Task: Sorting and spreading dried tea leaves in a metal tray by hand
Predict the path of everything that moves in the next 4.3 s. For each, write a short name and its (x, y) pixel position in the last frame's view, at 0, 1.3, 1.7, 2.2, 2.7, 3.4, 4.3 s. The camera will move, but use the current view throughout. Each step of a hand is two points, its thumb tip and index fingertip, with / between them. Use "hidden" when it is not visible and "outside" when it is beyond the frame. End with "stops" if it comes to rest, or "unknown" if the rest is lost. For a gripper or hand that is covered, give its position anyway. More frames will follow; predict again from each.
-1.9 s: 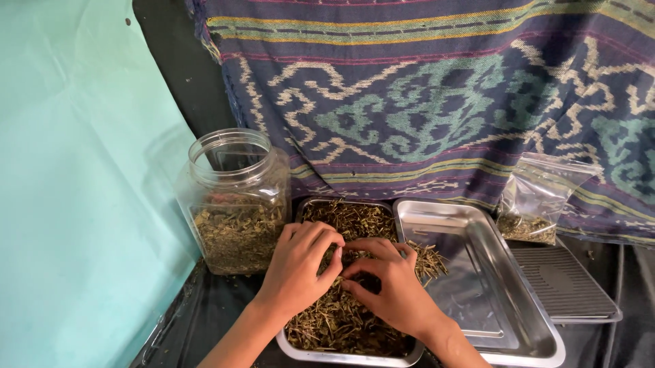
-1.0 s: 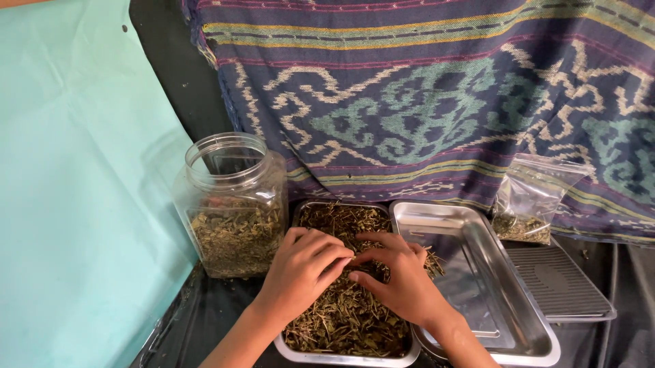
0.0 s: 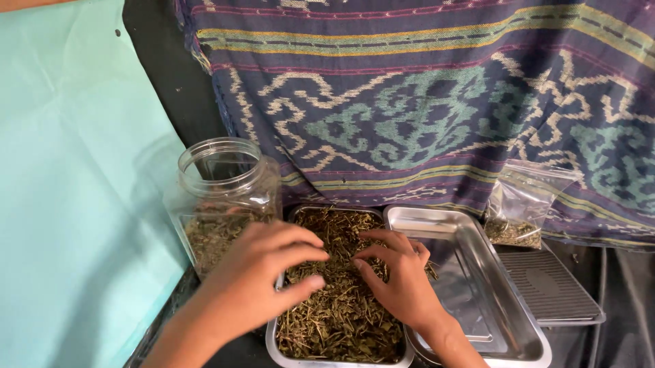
left hand: (322, 282)/(329, 259) (381, 331)/(371, 258) (373, 327)/(366, 287) (346, 261)/(341, 237) (346, 289)/(335, 257) (333, 267)/(334, 259) (352, 283)/(343, 259)
right hand: (357, 263)/(355, 263) (383, 245)/(379, 240) (383, 245)/(376, 241) (380, 247)/(373, 242) (372, 254)/(366, 250) (351, 290)/(364, 284) (355, 266)/(356, 266)

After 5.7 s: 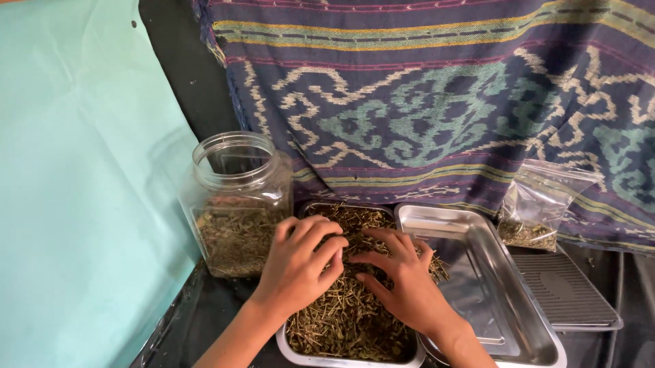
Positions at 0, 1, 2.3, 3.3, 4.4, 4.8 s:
small dark dried tea leaf: hidden hidden (359, 257) (235, 150) hidden hidden
left hand: (341, 249)/(344, 242) (359, 278)/(350, 273) (362, 264)/(355, 255) (232, 153)/(236, 153) (347, 269)/(344, 266) (348, 279)/(342, 275)
right hand: (361, 279)/(351, 263) (374, 259)/(372, 256) (364, 260)/(362, 253) (368, 262)/(363, 258) (353, 291)/(363, 284) (374, 264)/(362, 254)

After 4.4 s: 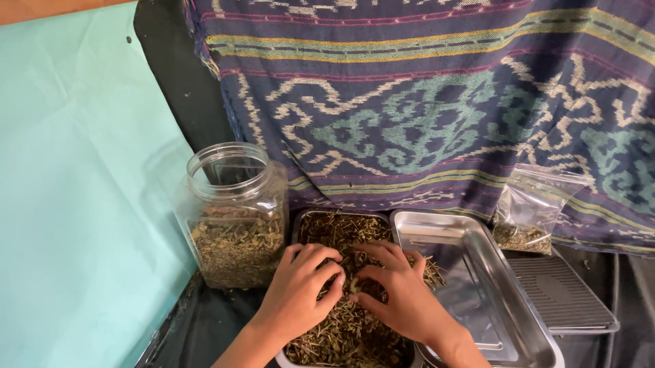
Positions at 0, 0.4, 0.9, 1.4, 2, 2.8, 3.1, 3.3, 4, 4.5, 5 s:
thin dried tea stem: hidden hidden (351, 282) (353, 272) (349, 272) (417, 242) hidden hidden hidden hidden hidden
left hand: (343, 276)/(340, 274) (344, 286)/(338, 283) (341, 279)/(336, 278) (341, 274)/(336, 272) (340, 274)/(337, 271) (351, 299)/(344, 293) (347, 293)/(342, 293) (345, 284)/(342, 282) (345, 282)/(344, 279) stops
right hand: (349, 299)/(359, 291) (369, 271)/(358, 261) (374, 279)/(354, 263) (369, 278)/(369, 272) (356, 281)/(360, 268) (421, 245)/(421, 248) (381, 264)/(383, 258) (357, 294)/(358, 283) (374, 268)/(370, 265) (418, 250)/(416, 251) (410, 265)/(407, 266)

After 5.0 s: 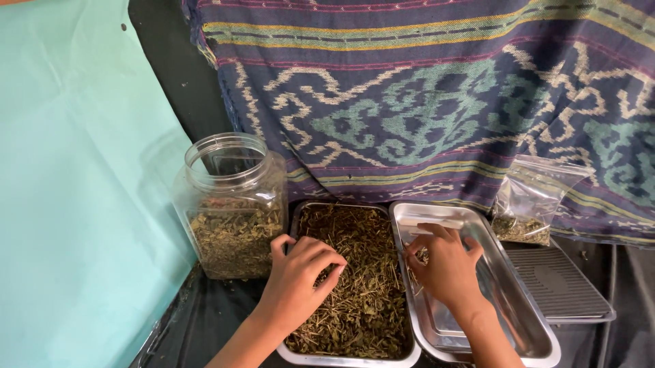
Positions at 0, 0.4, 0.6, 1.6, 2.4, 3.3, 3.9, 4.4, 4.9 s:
left hand: (343, 271)/(342, 266) (344, 272)/(343, 264) (347, 269)/(346, 266) (331, 259)/(333, 256) (341, 269)/(342, 262) (344, 270)/(343, 267) (343, 270)/(341, 268) (343, 271)/(343, 267) (333, 261)/(333, 258)
right hand: (409, 257)/(406, 258) (418, 244)/(416, 245) (384, 252)/(380, 246) (420, 238)/(429, 244) (355, 278)/(356, 279) (375, 259)/(372, 254) (435, 240)/(431, 244) (362, 266)/(360, 261) (395, 240)/(401, 244)

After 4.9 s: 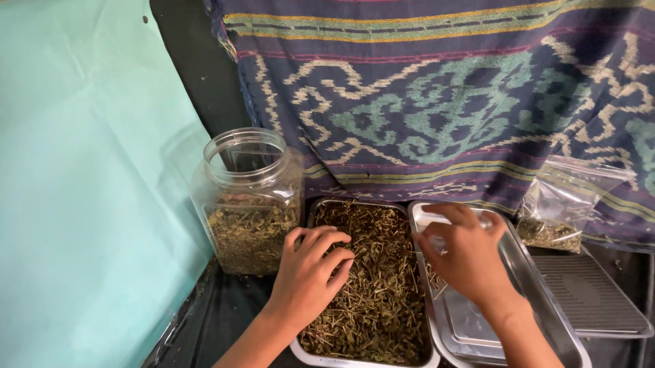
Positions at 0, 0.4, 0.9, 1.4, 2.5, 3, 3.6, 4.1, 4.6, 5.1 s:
right hand: (415, 242)/(421, 247) (428, 243)/(446, 253) (376, 279)/(374, 273) (372, 280)/(370, 277) (379, 270)/(377, 267) (411, 253)/(412, 248) (414, 260)/(417, 249) (356, 321)/(344, 305) (385, 278)/(379, 271) (382, 280)/(381, 275)

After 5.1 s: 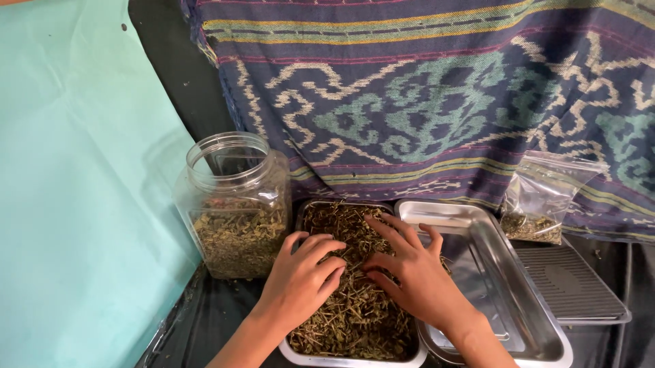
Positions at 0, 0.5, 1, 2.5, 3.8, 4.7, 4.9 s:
left hand: (341, 268)/(343, 265) (356, 285)/(346, 281) (353, 289)/(347, 288) (354, 296)/(348, 296) (359, 279)/(355, 274) (350, 273)/(353, 270) (352, 273)/(353, 270)
right hand: (369, 277)/(369, 272) (377, 258)/(376, 259) (376, 261)/(373, 261) (406, 245)/(401, 242) (364, 278)/(371, 278) (375, 270)/(357, 248) (373, 270)/(367, 266)

